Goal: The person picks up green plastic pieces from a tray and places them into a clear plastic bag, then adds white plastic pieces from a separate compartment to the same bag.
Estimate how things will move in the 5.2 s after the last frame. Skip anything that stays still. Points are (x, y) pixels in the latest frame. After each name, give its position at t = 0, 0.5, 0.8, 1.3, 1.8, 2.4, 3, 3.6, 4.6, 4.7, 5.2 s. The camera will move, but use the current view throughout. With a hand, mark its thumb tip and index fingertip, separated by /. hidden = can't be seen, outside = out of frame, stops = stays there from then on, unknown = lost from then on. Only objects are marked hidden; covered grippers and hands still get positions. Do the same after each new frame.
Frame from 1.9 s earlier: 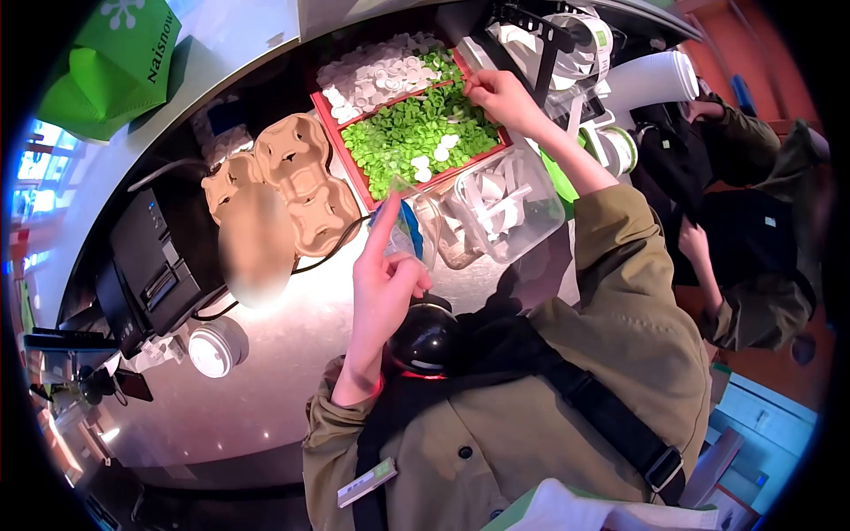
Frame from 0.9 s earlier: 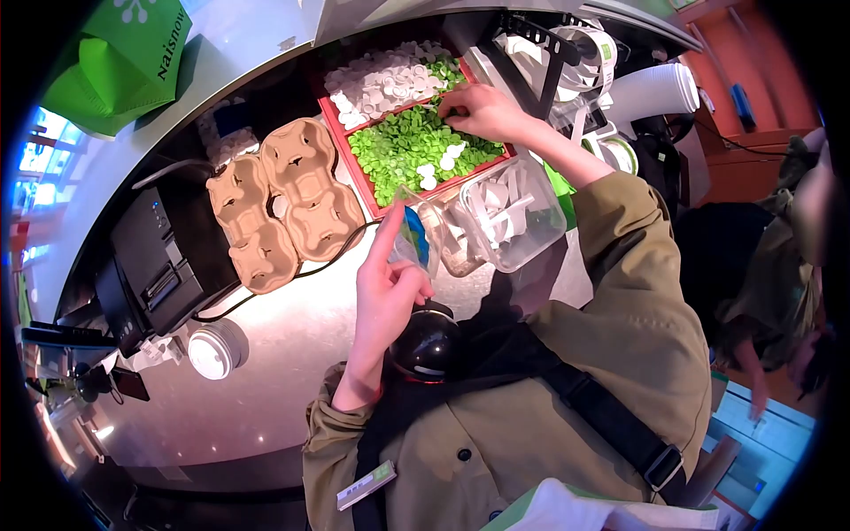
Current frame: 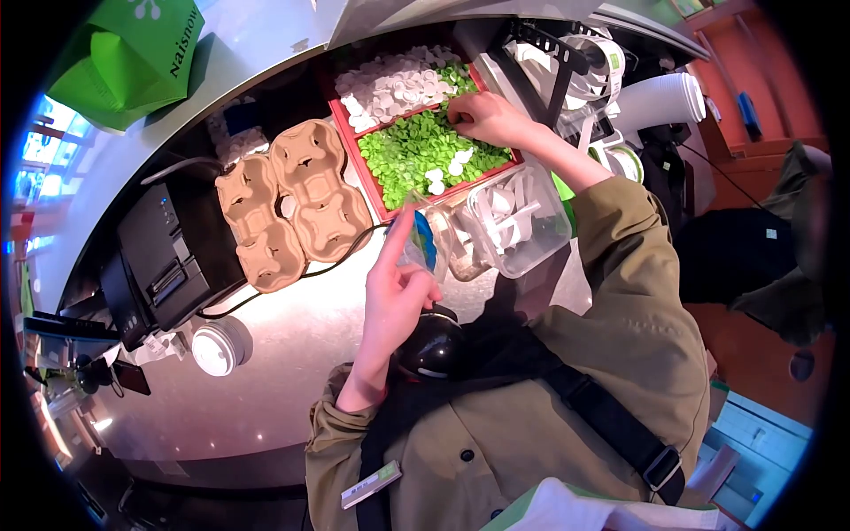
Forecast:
clear plastic bag with blue label: (424, 239) (432, 238) (436, 239) (422, 247) (401, 255) (389, 261) (384, 266) (374, 270) (265, 403) (256, 425) (271, 430)
handful of green plastic pieces: hidden (492, 128) (479, 216) hidden hidden hidden hidden hidden hidden hidden hidden
left hand: (420, 277)/(411, 211) (428, 275)/(421, 210) (437, 272)/(427, 206) (419, 278)/(404, 213) (395, 295)/(381, 225) (383, 306)/(363, 235) (377, 308)/(352, 242) (359, 313)/(338, 247) (252, 470)/(198, 418) (253, 493)/(198, 451) (275, 456)/(236, 418)
right hand: (459, 128)/(457, 120) (487, 117)/(478, 118) (472, 205)/(461, 217) (448, 155)/(415, 153) (479, 136)/(465, 130) (440, 168)/(427, 149) (457, 142)/(453, 117) (444, 136)/(439, 121) (312, 391)/(259, 338) (297, 404)/(256, 373) (343, 290)/(339, 286)

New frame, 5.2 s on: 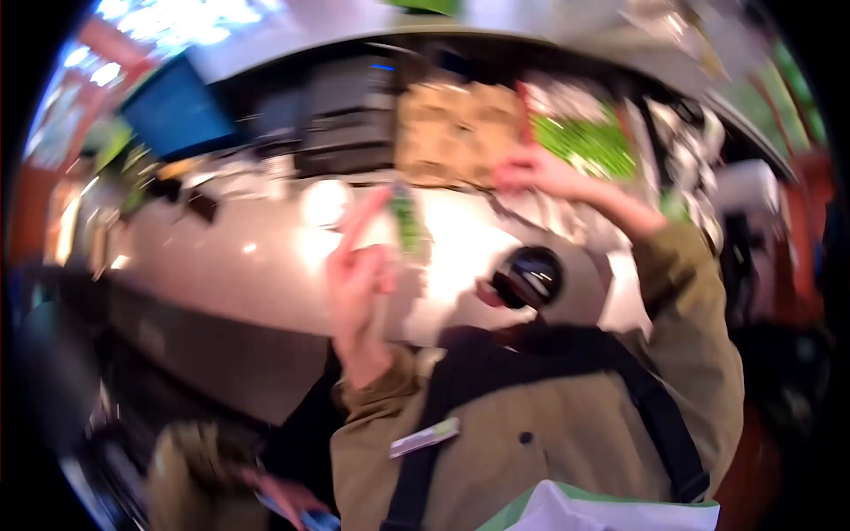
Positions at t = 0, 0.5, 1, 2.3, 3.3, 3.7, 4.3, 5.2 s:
clear plastic bag with blue label: (402, 226) (400, 199) (425, 184) (441, 174) (495, 189) (530, 179) (566, 178) (573, 179)
left hand: (380, 257)/(378, 198) (379, 226)/(374, 191) (405, 204)/(413, 174) (434, 190)/(440, 153) (469, 196)/(471, 163) (509, 188)/(521, 157) (555, 184)/(565, 161) (570, 189)/(580, 164)
right hand: (503, 181)/(498, 181) (582, 61)/(584, 53) (569, 52)/(574, 47) (558, 37)/(553, 42) (608, 127)/(603, 126) (588, 138)/(596, 135) (590, 141)/(589, 134) (590, 138)/(585, 132)

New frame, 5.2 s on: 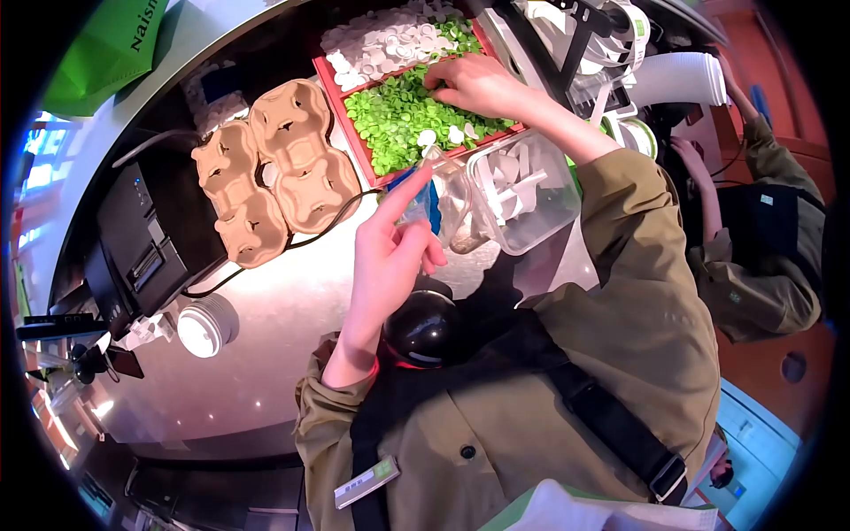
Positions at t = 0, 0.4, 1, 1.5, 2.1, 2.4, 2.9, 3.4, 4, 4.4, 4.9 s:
clear plastic bag with blue label: (424, 206) (426, 205) (429, 203) (439, 212) (424, 202) (427, 200) (429, 209) (397, 220) (402, 216) (391, 219) (383, 222)
left hand: (423, 227)/(429, 172) (421, 226)/(426, 178) (424, 224)/(429, 175) (440, 251)/(429, 177) (418, 242)/(395, 164) (418, 244)/(404, 169) (427, 247)/(406, 170) (387, 273)/(362, 192) (385, 262)/(360, 190) (375, 261)/(349, 193) (362, 266)/(334, 197)
right hand: (441, 93)/(432, 84) (481, 60)/(480, 60) (485, 81)/(483, 74) (449, 216)/(442, 224) (452, 115)/(440, 104) (460, 85)/(463, 78) (447, 223)/(445, 208) (477, 126)/(488, 105) (450, 102)/(441, 86) (500, 86)/(488, 79) (443, 127)/(435, 116)

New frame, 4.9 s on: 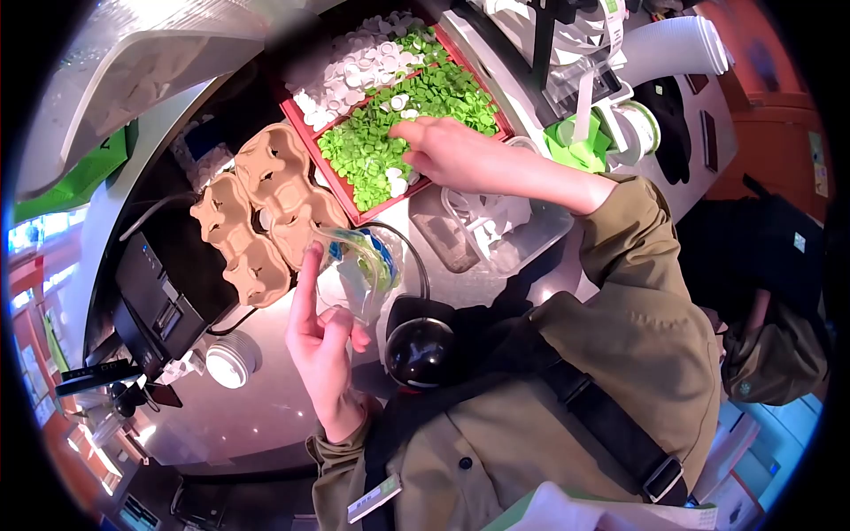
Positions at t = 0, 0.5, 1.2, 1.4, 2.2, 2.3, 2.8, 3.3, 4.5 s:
clear plastic bag with blue label: (359, 269) (347, 277) (324, 293) (322, 299) (284, 309) (284, 312) (289, 323) (300, 319) (338, 288)
left hand: (344, 315)/(310, 252) (326, 321)/(295, 260) (307, 338)/(279, 279) (309, 339)/(293, 281) (288, 335)/(267, 284) (285, 336)/(266, 285) (290, 343)/(257, 289) (296, 340)/(270, 282) (319, 323)/(307, 263)
right hand: (412, 156)/(404, 145) (440, 99)/(406, 87) (457, 92)/(426, 89) (429, 38)/(413, 30) (291, 37)/(282, 10) (303, 34)/(294, 11) (293, 53)/(292, 40) (276, 50)/(282, 45) (421, 91)/(423, 82)

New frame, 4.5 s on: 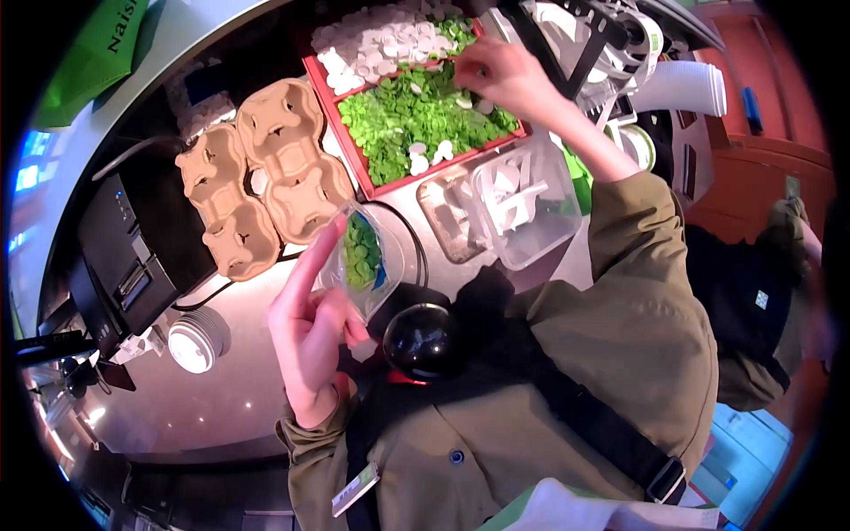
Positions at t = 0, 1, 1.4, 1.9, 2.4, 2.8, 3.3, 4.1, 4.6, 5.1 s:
clear plastic bag with blue label: (361, 259) (382, 257) (392, 256) (396, 254) (410, 247) (411, 249) (433, 242) (428, 236) (427, 233) (443, 225)
left hand: (333, 297)/(328, 226) (356, 295)/(364, 219) (367, 298)/(377, 220) (370, 293)/(378, 220) (381, 284)/(392, 208) (389, 283)/(400, 210) (414, 273)/(428, 206) (414, 266)/(423, 202) (409, 264)/(421, 196) (430, 258)/(438, 192)
right hand: (463, 75)/(465, 67) (437, 88)/(442, 75) (439, 79)/(444, 75) (486, 61)/(473, 58) (457, 90)/(458, 85) (451, 79)/(451, 75) (504, 85)/(496, 112) (470, 101)/(463, 87) (471, 103)/(466, 91) (523, 72)/(519, 93)

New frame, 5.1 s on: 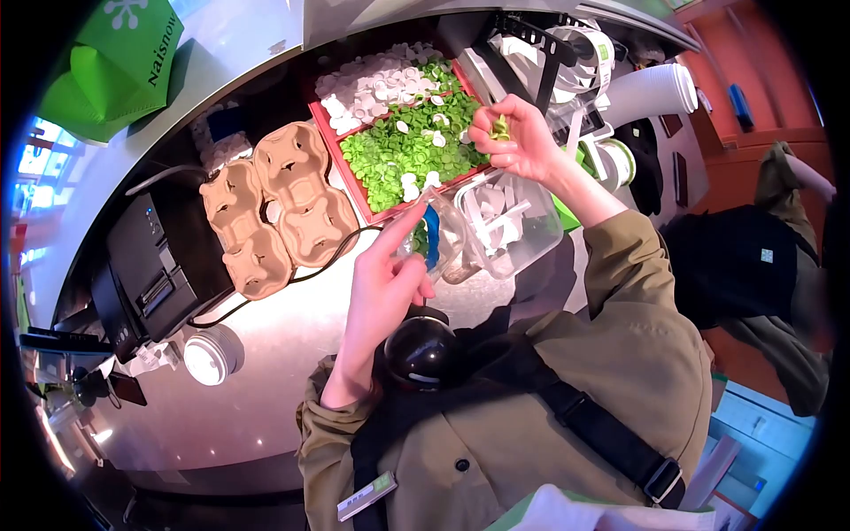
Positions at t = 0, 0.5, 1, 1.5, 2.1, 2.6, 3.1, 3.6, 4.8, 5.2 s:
clear plastic bag with blue label: (428, 236) (424, 237) (437, 242) (431, 236) (424, 237) (429, 238) (422, 244) (422, 242) (354, 271) (316, 271)
handful of green plastic pieces: (501, 129) (482, 180) (458, 243) hidden hidden hidden hidden hidden hidden hidden
left hand: (418, 265)/(422, 209) (418, 257)/(419, 206) (448, 276)/(439, 210) (421, 270)/(411, 202) (418, 272)/(407, 208) (421, 274)/(409, 212) (416, 288)/(402, 220) (414, 282)/(400, 213) (346, 316)/(327, 247) (332, 311)/(314, 232)
right hand: (489, 101)/(487, 119) (460, 123)/(463, 115) (443, 230)/(443, 243) (451, 161)/(443, 148) (456, 122)/(456, 114) (466, 120)/(468, 117) (454, 156)/(456, 149) (452, 138)/(460, 132) (417, 93)/(429, 90) (360, 22)/(363, 10)

